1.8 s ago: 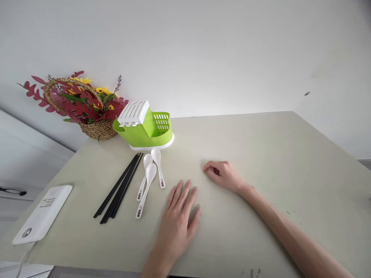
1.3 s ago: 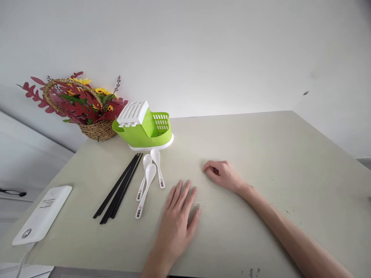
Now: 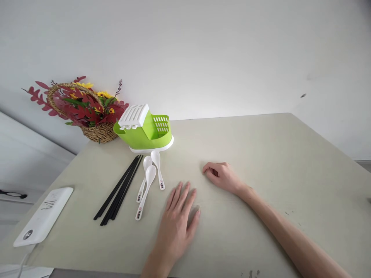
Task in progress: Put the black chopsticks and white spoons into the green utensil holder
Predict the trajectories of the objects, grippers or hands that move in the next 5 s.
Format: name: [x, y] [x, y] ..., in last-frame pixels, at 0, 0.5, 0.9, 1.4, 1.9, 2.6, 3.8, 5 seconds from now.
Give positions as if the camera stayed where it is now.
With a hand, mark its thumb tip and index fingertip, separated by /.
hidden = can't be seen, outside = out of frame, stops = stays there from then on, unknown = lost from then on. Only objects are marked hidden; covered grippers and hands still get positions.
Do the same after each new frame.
left hand: [197, 212]/[200, 191] [134, 213]/[136, 204] [121, 213]/[104, 199] [124, 207]/[113, 193] [127, 202]/[117, 199] [127, 202]/[117, 200] [125, 200]/[118, 204] [115, 198]/[114, 196]

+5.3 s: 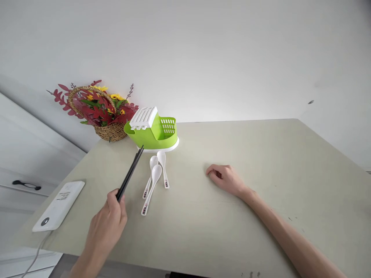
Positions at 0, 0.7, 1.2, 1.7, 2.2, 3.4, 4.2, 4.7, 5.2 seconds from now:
bunch of black chopsticks: [127, 178] [199, 185] [202, 183] [201, 188] [204, 189] [207, 201] stops
bunch of white spoons: [156, 178] [156, 178] [156, 178] [156, 178] [156, 178] [156, 178] [158, 170] [159, 170] [160, 172]
left hand: [126, 198]/[122, 194] [188, 204]/[189, 199] [191, 199]/[194, 194] [194, 200]/[196, 197] [198, 202]/[197, 200] [167, 185]/[150, 170] [166, 178]/[151, 166] [163, 181]/[158, 167] [163, 191]/[161, 174]
right hand: [214, 174]/[209, 177] [225, 157]/[220, 156] [221, 156]/[218, 157] [219, 160]/[215, 160] [223, 158]/[219, 158] [229, 157]/[225, 155] [227, 157]/[223, 156] stops

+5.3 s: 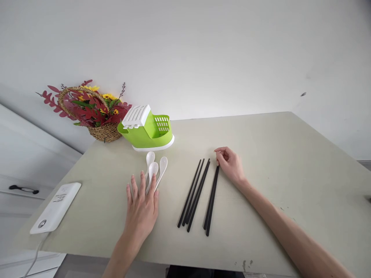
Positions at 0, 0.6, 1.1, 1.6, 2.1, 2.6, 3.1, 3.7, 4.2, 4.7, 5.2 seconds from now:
bunch of white spoons: [155, 171] [154, 173] [155, 172] [154, 172] [157, 171] [156, 171] [174, 169] [238, 179] [238, 176] [240, 178] [243, 184]
left hand: [157, 193]/[155, 175] [158, 187]/[143, 170] [158, 182]/[142, 172] [158, 181]/[146, 177] [158, 181]/[150, 182] [156, 180]/[149, 187] [171, 181]/[169, 188] [229, 189]/[224, 194] [231, 185]/[225, 189] [233, 189]/[227, 189] [234, 195]/[227, 194]
right hand: [218, 154]/[215, 154] [218, 154]/[215, 154] [219, 154]/[215, 154] [219, 154]/[215, 154] [219, 155]/[216, 154] [219, 154]/[215, 154] [236, 147]/[233, 144] [246, 144]/[244, 141] [247, 142]/[244, 139] [247, 142]/[244, 140] [250, 142]/[247, 139]

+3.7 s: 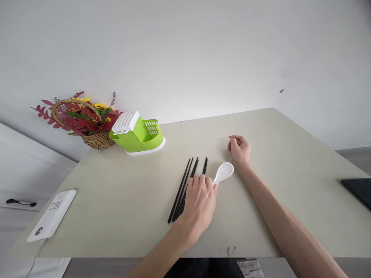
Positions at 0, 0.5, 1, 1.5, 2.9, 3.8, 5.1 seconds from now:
green utensil holder with white rack: [137, 136] [137, 136] [137, 136] [137, 136] [165, 131] [212, 133] [211, 132]
bunch of white spoons: [221, 175] [222, 172] [225, 174] [227, 180] [226, 186] stops
left hand: [214, 185]/[210, 190] [217, 181]/[212, 185] [219, 185]/[214, 186] [220, 191]/[214, 190] [173, 118]/[170, 113] [236, 126]/[229, 113] [181, 157]/[179, 156]
right hand: [231, 142]/[229, 139] [231, 141]/[229, 138] [231, 140]/[229, 138] [233, 140]/[232, 137] [236, 141]/[234, 138] [240, 134]/[241, 136] [241, 133]/[239, 134]

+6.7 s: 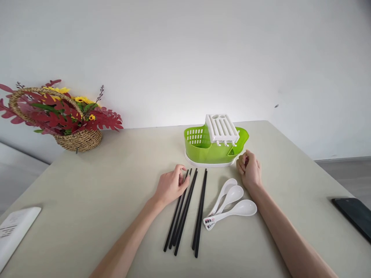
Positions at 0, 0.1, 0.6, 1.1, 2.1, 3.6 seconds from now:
right hand: [246, 150]/[246, 163] [245, 150]/[246, 164] [237, 160]/[250, 170] [236, 160]/[249, 170] [235, 159]/[247, 169] [238, 159]/[251, 170]

